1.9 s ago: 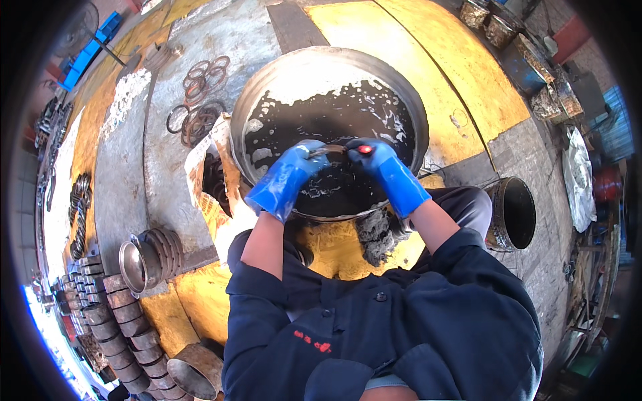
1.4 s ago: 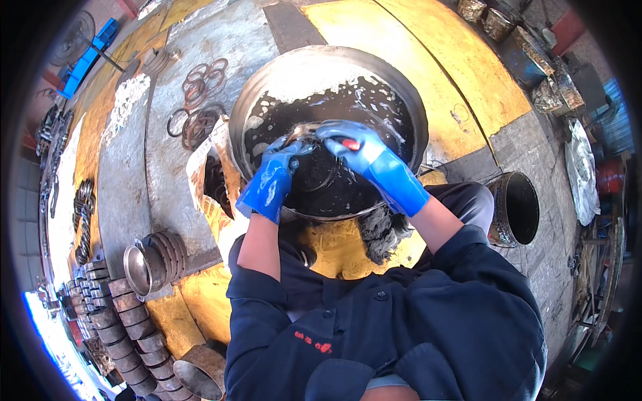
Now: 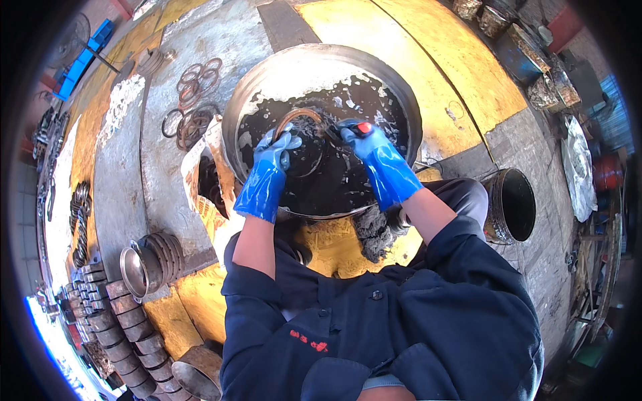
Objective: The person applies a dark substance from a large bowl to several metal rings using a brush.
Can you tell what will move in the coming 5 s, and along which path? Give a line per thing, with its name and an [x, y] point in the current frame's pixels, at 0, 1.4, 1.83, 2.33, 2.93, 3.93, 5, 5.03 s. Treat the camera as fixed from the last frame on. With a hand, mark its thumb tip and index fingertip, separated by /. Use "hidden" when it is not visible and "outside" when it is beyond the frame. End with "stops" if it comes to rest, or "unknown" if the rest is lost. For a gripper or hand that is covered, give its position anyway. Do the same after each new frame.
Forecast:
brush with red-tipped black handle: [347, 130] [339, 141] [324, 160] [329, 152] [322, 164] [338, 117] [356, 146] [353, 148]
copper-brown metal ring: [300, 142] [308, 145] [309, 148] [306, 145] [294, 143] [298, 149] [316, 162] [312, 160]
left hand: [289, 135]/[289, 127] [306, 140]/[308, 132] [302, 142]/[305, 136] [300, 139]/[302, 132] [282, 134]/[282, 127] [283, 139]/[286, 134] [316, 164]/[323, 149] [308, 161]/[310, 145]
right hand: [342, 132]/[339, 127] [337, 143]/[337, 135] [322, 156]/[316, 158] [332, 158]/[330, 145] [323, 158]/[317, 159] [337, 120]/[333, 115] [356, 147]/[353, 143] [352, 148]/[348, 144]

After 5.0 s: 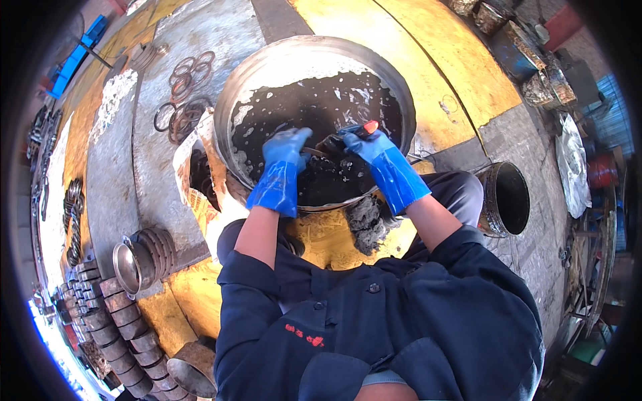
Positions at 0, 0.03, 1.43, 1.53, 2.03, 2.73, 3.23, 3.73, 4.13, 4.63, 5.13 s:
brush with red-tipped black handle: [347, 137] [344, 139] [339, 136] [342, 132] [308, 159] [321, 148] [349, 123] [344, 132] [321, 150] [316, 128] [322, 150]
copper-brown metal ring: [306, 153] [302, 152] [294, 152] [297, 151] [284, 165] [280, 130] [282, 143] [289, 129] [293, 127] [292, 135] [293, 123]
left hand: [306, 156]/[313, 141] [298, 153]/[300, 137] [288, 148]/[292, 141] [287, 147]/[292, 141] [276, 158]/[275, 145] [254, 119]/[265, 118] [261, 124]/[274, 126] [272, 118]/[281, 120] [284, 119]/[287, 119] [290, 124]/[290, 124] [275, 116]/[281, 116]
right hand: [347, 138]/[343, 134] [343, 139]/[339, 135] [334, 127]/[334, 128] [334, 130]/[334, 134] [306, 153]/[301, 159] [313, 152]/[310, 146] [348, 118]/[344, 115] [346, 126]/[336, 124] [315, 147]/[311, 144] [323, 131]/[312, 117] [325, 143]/[315, 143]

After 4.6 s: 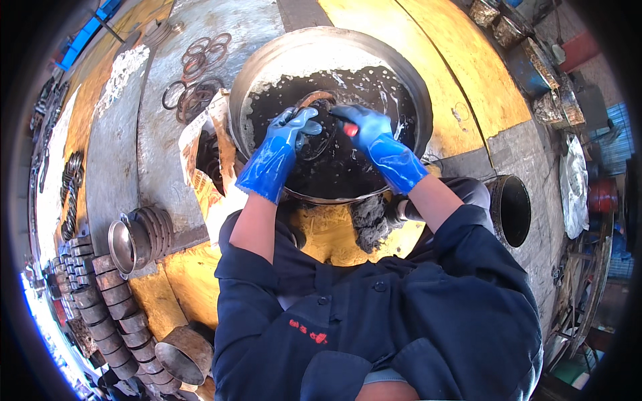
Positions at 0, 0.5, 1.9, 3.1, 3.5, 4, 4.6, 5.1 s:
brush with red-tipped black handle: [339, 120] [343, 143] [389, 150] [393, 153] [384, 152] [380, 148] [355, 131] [348, 116]
copper-brown metal ring: [312, 124] [314, 112] [311, 107] [239, 45] stops
copper-brown metal ring: hidden hidden hidden hidden hidden hidden [327, 142] [314, 138]
left hand: [314, 112]/[313, 113] [301, 103]/[306, 104] [301, 116]/[306, 119] [331, 142]/[326, 135] [345, 160]/[342, 154] [345, 161]/[341, 158] [315, 140]/[319, 137] [303, 140]/[301, 135]
right hand: [345, 124]/[336, 109] [348, 136]/[337, 135] [392, 151]/[393, 137] [390, 159]/[396, 140] [384, 157]/[389, 138] [384, 156]/[387, 138] [345, 136]/[339, 125] [335, 113]/[329, 113]

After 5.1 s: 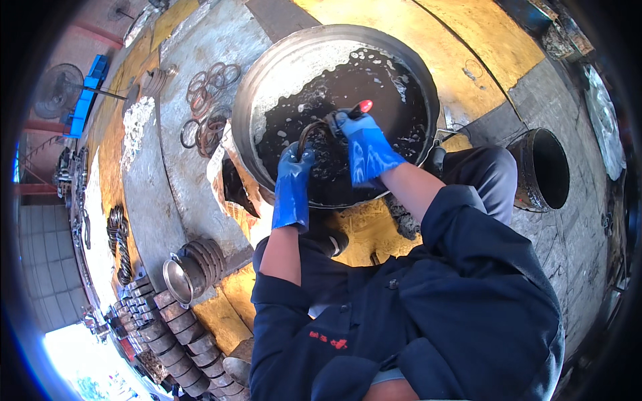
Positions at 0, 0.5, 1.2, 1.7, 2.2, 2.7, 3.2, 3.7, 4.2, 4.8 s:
brush with red-tipped black handle: [347, 115] [314, 127] [345, 123] [351, 137] [340, 143] [336, 136] [361, 138] [367, 128] [372, 134] [360, 108]
copper-brown metal ring: [320, 147] [305, 152] [305, 144] [313, 145] [319, 140] [316, 144] [305, 133] [324, 130] [330, 146] [312, 143]
left hand: [309, 153]/[308, 147] [293, 140]/[295, 137] [291, 133]/[294, 132] [308, 135]/[308, 133] [315, 132]/[316, 128] [314, 134]/[312, 130] [290, 128]/[295, 124] [309, 140]/[295, 126] [332, 142]/[331, 134] [309, 141]/[308, 131]
right hand: [333, 116]/[328, 118] [315, 129]/[308, 120] [337, 129]/[335, 125] [344, 143]/[337, 140] [339, 148]/[338, 144] [338, 137]/[332, 128] [354, 142]/[350, 138] [353, 139]/[356, 133] [373, 130]/[371, 128] [353, 99]/[351, 104]

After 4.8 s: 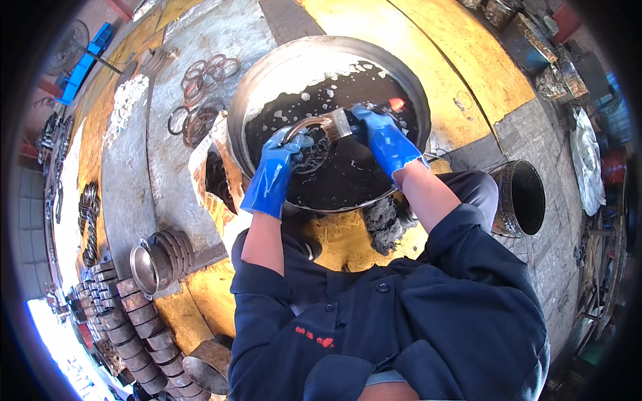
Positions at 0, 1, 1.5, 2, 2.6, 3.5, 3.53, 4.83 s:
brush with red-tipped black handle: [359, 117] [344, 143] [345, 138] [334, 149] [346, 125] [364, 136] [364, 135] [347, 123]
copper-brown metal ring: [306, 144] [303, 139] [302, 144] [310, 141] [305, 143] [313, 127] [317, 127] [305, 144]
left hand: [303, 141]/[303, 131] [295, 130]/[295, 124] [300, 133]/[298, 128] [307, 133]/[308, 126] [298, 133]/[298, 129] [285, 124]/[291, 114] [287, 124]/[294, 114] [300, 133]/[298, 127]
right hand: [355, 107]/[351, 112] [337, 144]/[338, 146] [339, 144]/[339, 139] [330, 151]/[330, 151] [342, 133]/[336, 125] [348, 139]/[348, 138] [349, 138]/[348, 138] [342, 125]/[342, 124]

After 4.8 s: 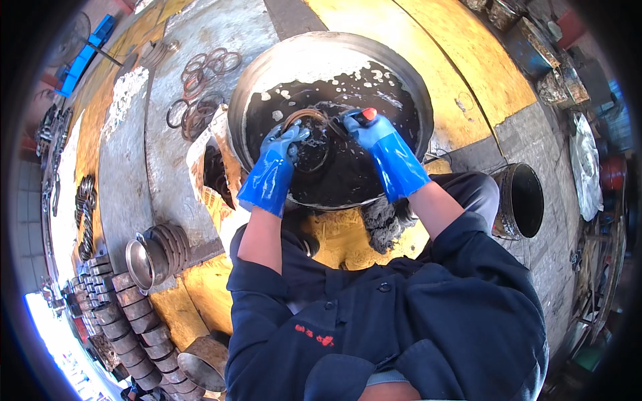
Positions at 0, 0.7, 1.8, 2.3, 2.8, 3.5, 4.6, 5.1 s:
brush with red-tipped black handle: [349, 120] [327, 135] [330, 155] [332, 142] [359, 126] [373, 128] [341, 124] [355, 128]
copper-brown metal ring: [306, 140] [306, 139] [310, 140] [314, 140] [307, 139] [328, 160] [317, 150] [314, 150]
left hand: [301, 129]/[299, 123] [305, 126]/[304, 120] [312, 133]/[312, 127] [314, 135]/[313, 126] [314, 141]/[313, 132] [327, 159]/[335, 151] [318, 149]/[322, 135] [308, 148]/[313, 143]
right hand: [344, 122]/[343, 121] [331, 136]/[323, 124] [334, 150]/[326, 150] [340, 145]/[335, 133] [359, 124]/[355, 126] [368, 128]/[367, 130] [331, 122]/[327, 123] [351, 123]/[347, 125]

